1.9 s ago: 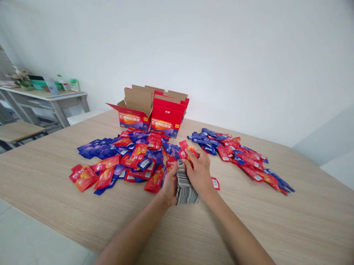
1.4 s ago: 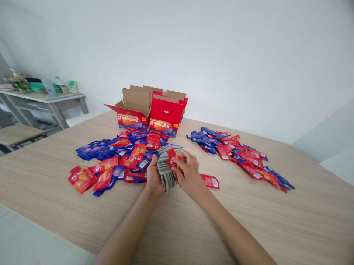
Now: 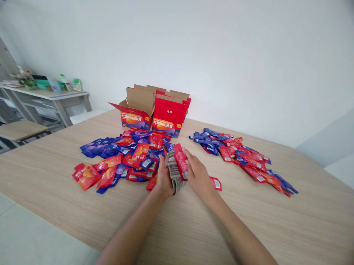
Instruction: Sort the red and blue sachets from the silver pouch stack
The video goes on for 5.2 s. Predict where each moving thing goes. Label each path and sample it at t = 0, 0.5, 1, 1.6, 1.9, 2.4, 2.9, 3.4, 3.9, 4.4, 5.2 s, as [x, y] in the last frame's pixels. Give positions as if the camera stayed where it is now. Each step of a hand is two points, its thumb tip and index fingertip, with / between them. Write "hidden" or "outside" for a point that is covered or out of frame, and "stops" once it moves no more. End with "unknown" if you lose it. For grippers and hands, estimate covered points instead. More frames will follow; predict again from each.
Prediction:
grey striped bundle (cloth or pouch stack): [175, 172] [175, 176] [176, 159] [182, 164] [176, 159] [185, 186] [168, 167] [176, 168] [186, 184] [181, 181] [177, 178]
red sachet: [181, 161] [182, 158] [171, 170] [174, 171] [171, 173] [182, 152] [161, 153] [157, 157] [157, 157] hidden hidden
red sachet: [215, 183] [215, 183] [215, 183] [215, 183] [215, 183] [215, 183] [205, 182] [212, 179] [194, 163] [184, 165] [183, 167]
left hand: [164, 156]/[183, 153] [163, 155]/[182, 153] [157, 154]/[174, 151] [165, 154]/[182, 154] [158, 154]/[173, 151] [181, 163]/[192, 165] [156, 150]/[169, 151] [166, 157]/[176, 156] [179, 161]/[191, 164] [169, 159]/[188, 158] [166, 158]/[181, 157]
right hand: [187, 162]/[181, 151] [176, 167]/[180, 155] [164, 183]/[169, 166] [164, 195]/[169, 160] [161, 190]/[166, 164] [181, 164]/[181, 148] [202, 182]/[200, 170] [206, 176]/[205, 171] [193, 155]/[191, 146] [182, 160]/[181, 154] [181, 165]/[177, 159]

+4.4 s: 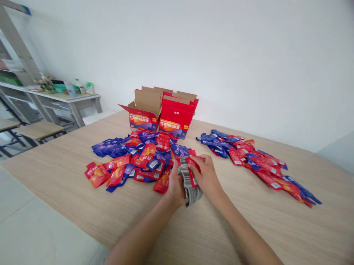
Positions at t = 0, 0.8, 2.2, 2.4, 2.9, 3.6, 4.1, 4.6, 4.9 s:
grey striped bundle (cloth or pouch stack): [189, 184] [185, 181] [181, 169] [182, 172] [180, 165] [189, 188] [189, 189] [184, 178] [182, 159]
red sachet: [193, 168] [192, 170] [188, 183] [187, 180] [185, 179] [200, 201] [200, 200] [196, 185] [183, 167]
left hand: [177, 161]/[196, 161] [173, 159]/[189, 159] [163, 156]/[186, 153] [167, 155]/[188, 154] [159, 154]/[185, 151] [174, 161]/[197, 158] [188, 165]/[203, 166] [187, 164]/[193, 165] [175, 156]/[182, 160]
right hand: [190, 163]/[189, 156] [189, 167]/[185, 161] [187, 178]/[179, 167] [186, 174]/[179, 162] [178, 189]/[176, 167] [186, 172]/[187, 153] [192, 168]/[191, 156] [193, 164]/[193, 163] [180, 178]/[183, 166]

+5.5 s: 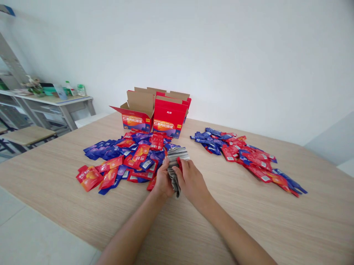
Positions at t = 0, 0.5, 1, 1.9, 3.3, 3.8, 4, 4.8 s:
grey striped bundle (cloth or pouch stack): [175, 166] [178, 169] [184, 183] [177, 179] [173, 169] [177, 179] [175, 175] [179, 185]
red sachet: [180, 165] [184, 169] [189, 173] [186, 180] [181, 182] [184, 177] [182, 174] [189, 187]
left hand: [169, 158]/[180, 158] [173, 161]/[182, 165] [180, 166]/[191, 164] [173, 160]/[184, 164] [167, 158]/[174, 163] [171, 158]/[183, 159] [168, 157]/[179, 158] [177, 162]/[185, 166]
right hand: [176, 167]/[178, 162] [181, 170]/[171, 163] [191, 158]/[185, 156] [179, 163]/[181, 162] [176, 172]/[172, 169] [179, 166]/[175, 163] [179, 166]/[175, 166] [184, 165]/[176, 167]

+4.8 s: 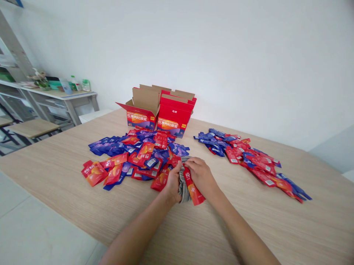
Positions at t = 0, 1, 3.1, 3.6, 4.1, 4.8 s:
grey striped bundle (cloth or pouch stack): [184, 185] [184, 166] [181, 169] [182, 170] [184, 172] [185, 178]
red sachet: [194, 188] [176, 162] hidden hidden hidden hidden
red sachet: [264, 178] [264, 178] [261, 177] hidden hidden [192, 162]
left hand: [182, 162]/[190, 167] [168, 157]/[184, 157] [168, 153]/[180, 153] [171, 156]/[180, 156] [165, 160]/[181, 159] [171, 155]/[186, 155]
right hand: [189, 165]/[181, 167] [178, 170]/[179, 152] [240, 173]/[250, 176] unknown

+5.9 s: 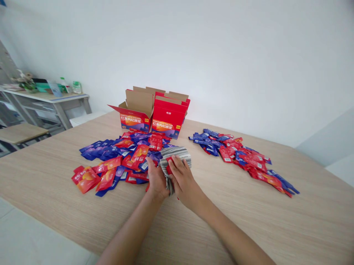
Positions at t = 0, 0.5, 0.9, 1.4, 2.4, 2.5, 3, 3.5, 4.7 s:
grey striped bundle (cloth or pouch stack): [174, 162] [183, 186] [178, 185] [181, 184] [174, 176] [177, 182] [172, 169] [173, 168] [167, 168]
red sachet: [170, 168] [184, 156] [182, 157] [186, 171] [178, 160] [178, 161] [177, 179] [179, 183] [177, 166]
left hand: [151, 157]/[174, 151] [167, 162]/[190, 159] [162, 160]/[186, 158] [169, 159]/[189, 157] [159, 157]/[181, 155] [162, 158]/[183, 156] [151, 156]/[177, 153] [153, 155]/[179, 153] [156, 153]/[171, 150]
right hand: [172, 175]/[166, 160] [183, 162]/[180, 152] [179, 165]/[175, 156] [181, 164]/[176, 157] [177, 169]/[173, 161] [179, 168]/[174, 160] [170, 204]/[169, 167] [177, 190]/[169, 166] [179, 168]/[176, 164]

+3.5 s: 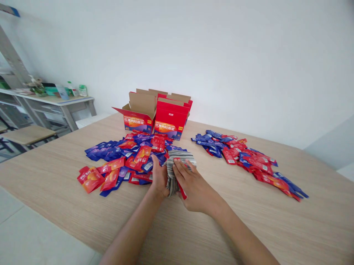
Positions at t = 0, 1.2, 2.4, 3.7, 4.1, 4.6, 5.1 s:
red sachet: [181, 184] [179, 167] [173, 174] [180, 166] [174, 169] [178, 177] [182, 185]
left hand: [156, 155]/[182, 154] [158, 153]/[173, 150] [155, 157]/[175, 153] [161, 159]/[184, 156] [153, 158]/[177, 153] [156, 157]/[181, 154] [167, 157]/[180, 155]
right hand: [179, 191]/[172, 167] [182, 168]/[178, 165] [163, 192]/[172, 160] [181, 168]/[178, 159] [179, 179]/[176, 172] [186, 189]/[175, 170] [196, 195]/[177, 182]

